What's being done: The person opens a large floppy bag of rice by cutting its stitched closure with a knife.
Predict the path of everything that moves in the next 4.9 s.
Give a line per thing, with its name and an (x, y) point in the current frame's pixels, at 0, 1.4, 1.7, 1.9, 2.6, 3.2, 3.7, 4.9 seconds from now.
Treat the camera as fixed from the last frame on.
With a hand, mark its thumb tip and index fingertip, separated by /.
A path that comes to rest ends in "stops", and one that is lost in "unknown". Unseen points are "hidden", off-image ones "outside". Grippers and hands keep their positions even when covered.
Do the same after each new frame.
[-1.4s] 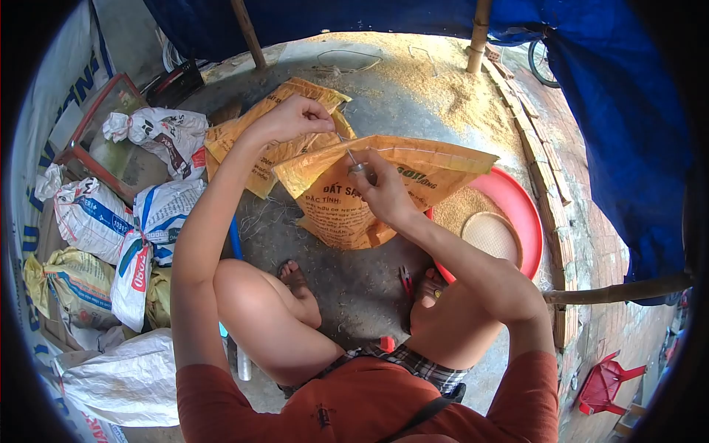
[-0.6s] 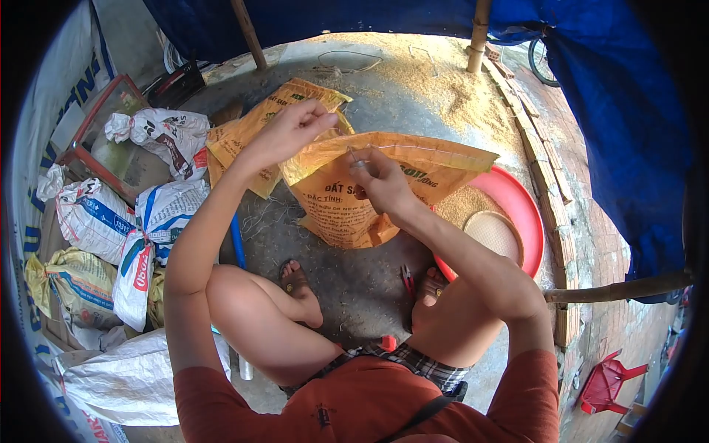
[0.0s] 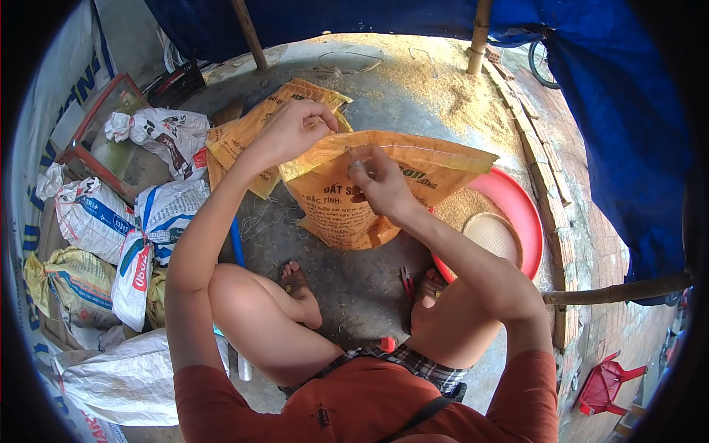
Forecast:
thin knife-like tool with wooden handle: (358, 164) (378, 174) hidden hidden hidden (384, 181) (368, 158) (395, 174)
left hand: (332, 131)/(329, 126) (342, 133)/(339, 121) (340, 135)/(336, 124) (337, 135)/(334, 126) (350, 125)/(341, 123) (348, 121)/(339, 121) (350, 133)/(344, 132) (348, 131)/(350, 125)
right hand: (352, 169)/(350, 159) (365, 148)/(352, 135) (362, 168)/(358, 132) (362, 162)/(355, 124) (362, 167)/(359, 128) (362, 152)/(355, 138) (367, 166)/(359, 137) (374, 150)/(356, 142)

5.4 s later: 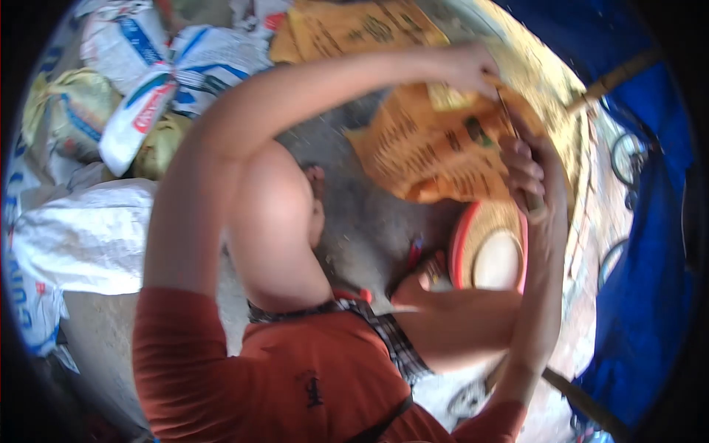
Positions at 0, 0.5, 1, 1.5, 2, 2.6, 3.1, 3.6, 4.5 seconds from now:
large orange printed sack: (449, 142) (452, 145) (461, 145) (464, 145) (481, 153) (477, 155) (477, 155) (484, 160) (488, 160)
thin knife-like tool with wooden handle: (522, 164) (504, 133) (503, 180) (504, 161) (485, 130) (503, 145) (499, 139) (528, 132) (524, 140)
white stitching thread: hidden hidden hidden hidden (476, 97) (474, 113) (471, 104) (480, 104) (488, 97)
left hand: (493, 100)/(487, 85) (507, 100)/(489, 88) (493, 82)/(468, 71) (486, 81)/(464, 72) (494, 82)/(502, 66) (482, 105)/(495, 97) (483, 98)/(499, 94) (497, 107)/(502, 99) (504, 107)/(495, 95)
right hand: (523, 132)/(504, 106) (501, 144)/(507, 102) (507, 157)/(499, 115) (495, 154)/(493, 132) (476, 127)/(479, 126) (485, 131)/(483, 145) (487, 126)/(483, 135) (517, 113)/(510, 118) (507, 110)/(500, 119)

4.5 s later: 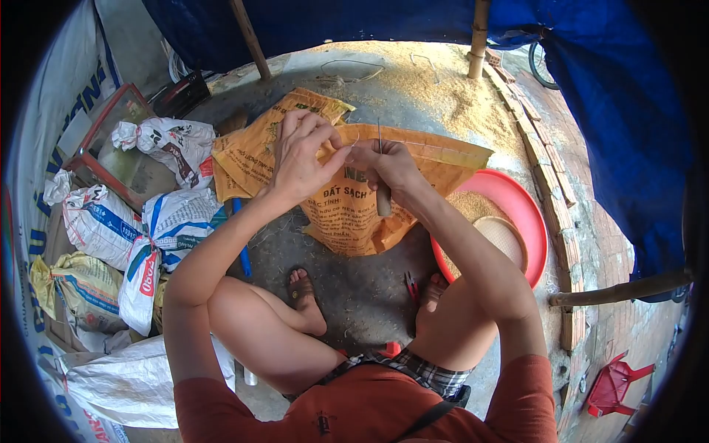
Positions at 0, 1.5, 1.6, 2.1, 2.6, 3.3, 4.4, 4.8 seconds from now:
thin knife-like tool with wooden handle: (381, 157) (414, 139) (415, 139) (412, 140) (410, 139) (408, 138) (449, 154) (500, 176)
white stitching thread: (353, 144) (365, 142) (368, 144) (368, 144) (298, 118) (350, 146) hidden hidden
left hand: (345, 151)/(333, 149) (305, 169)/(282, 177) (310, 140)/(291, 150) (346, 118)/(340, 134) (286, 100)/(286, 113) (327, 150)/(311, 148) (299, 153)/(288, 149) (309, 155)/(303, 103)
right hand: (352, 150)/(354, 159) (402, 140)/(403, 135) (401, 139)/(402, 136) (398, 137)/(397, 139) (396, 135)/(397, 138) (395, 135)/(394, 138) (433, 121)/(431, 111) (464, 132)/(479, 121)

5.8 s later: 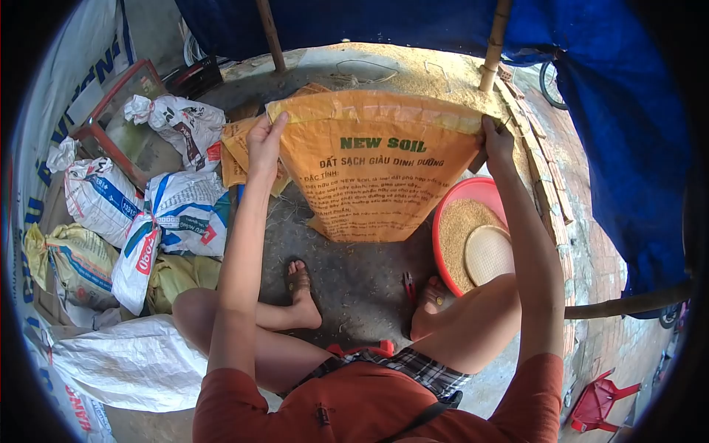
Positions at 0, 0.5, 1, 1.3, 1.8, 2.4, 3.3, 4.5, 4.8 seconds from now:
large orange printed sack: (374, 166) (375, 173) (375, 175) (381, 173) (388, 175) (388, 174) (392, 173) (397, 189) (393, 188)
thin knife-like tool with wooden handle: (480, 158) (474, 152) (341, 203) (341, 188) (339, 169) (336, 168) (339, 163) (342, 183) (338, 182)
left hand: (286, 116)/(292, 110) (296, 126)/(297, 116) (295, 138)/(300, 124) (320, 135)/(309, 118) (305, 141)/(304, 131) (304, 142)/(308, 129) (316, 136)/(310, 124) (317, 116)/(347, 148) (316, 123)/(336, 144)
right hand: (484, 115)/(480, 124) (484, 109)/(493, 113) (328, 175)/(326, 155) (323, 178)/(321, 164) (333, 167)/(328, 159) (332, 165)/(329, 158) (338, 159)/(325, 164) (330, 191)/(332, 187) (329, 195)/(330, 189)

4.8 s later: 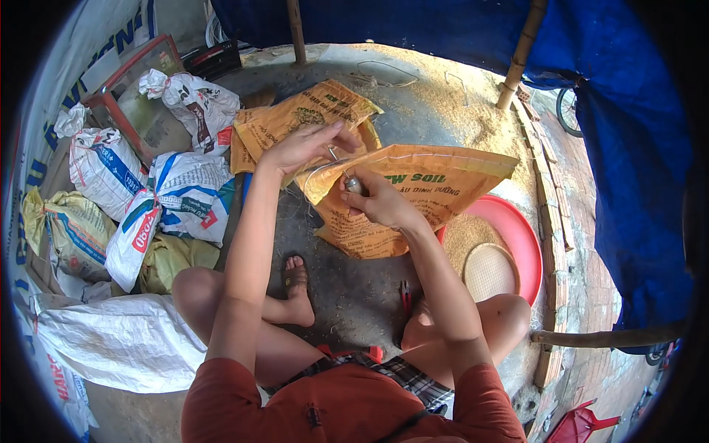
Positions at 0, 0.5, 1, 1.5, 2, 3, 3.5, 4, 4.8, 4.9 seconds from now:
white stitching thread: (332, 153) (327, 180) (335, 163) (342, 149) (339, 155) (338, 138) (334, 139) (337, 135) (310, 143) (312, 143)
left hand: (338, 121)/(355, 145) (349, 170)/(354, 168) (342, 148)/(346, 151) (342, 141)/(349, 152) (339, 147)/(342, 148) (331, 125)/(335, 120) (323, 130)/(330, 115) (336, 124)/(342, 107) (322, 124)/(334, 109) (320, 118)/(334, 103)
right hand: (342, 196)/(344, 189) (349, 202)/(346, 193) (352, 199)/(348, 190) (342, 190)/(339, 188) (341, 189)/(339, 187) (346, 190)/(349, 183) (344, 190)/(349, 187) (345, 192)/(350, 183) stops

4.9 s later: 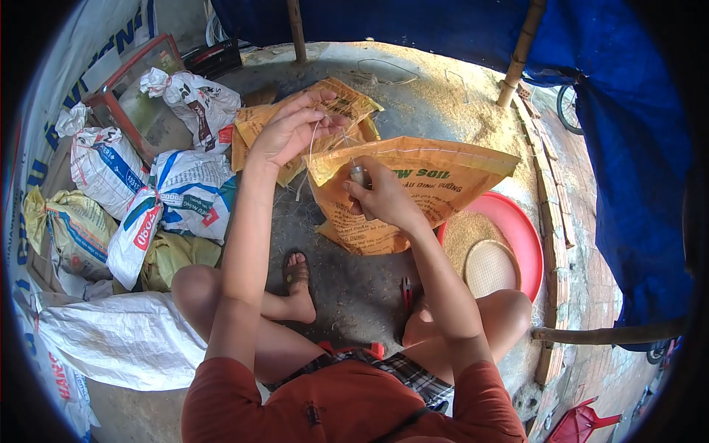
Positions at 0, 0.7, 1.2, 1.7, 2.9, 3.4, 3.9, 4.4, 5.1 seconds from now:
large orange printed sack: (408, 190) (411, 189) (410, 189) (415, 184) (422, 187) (412, 184) (384, 193) (410, 191) (412, 188)
thin knife-like tool with wooden handle: (358, 175) (359, 177) (360, 179) (362, 156) (369, 148) (366, 169) (388, 158) (377, 156) (374, 159)
white stitching thread: (312, 138) (327, 171) (329, 176) hidden hidden hidden hidden hidden (357, 123)
left hand: (321, 114)/(335, 99) (347, 151)/(337, 125) (353, 145)/(346, 132) (346, 128)/(344, 118) (352, 127)/(352, 120) (336, 127)/(333, 116) (336, 136)/(337, 127) (349, 144)/(351, 133) (335, 149)/(348, 148)
right hand: (347, 183)/(351, 173) (355, 165)/(361, 161) (359, 159)/(363, 151) (367, 156)/(353, 150) (375, 154)/(363, 152) (364, 168)/(360, 176) (373, 160)/(381, 154) (360, 151)/(368, 151) (361, 159)/(367, 158)

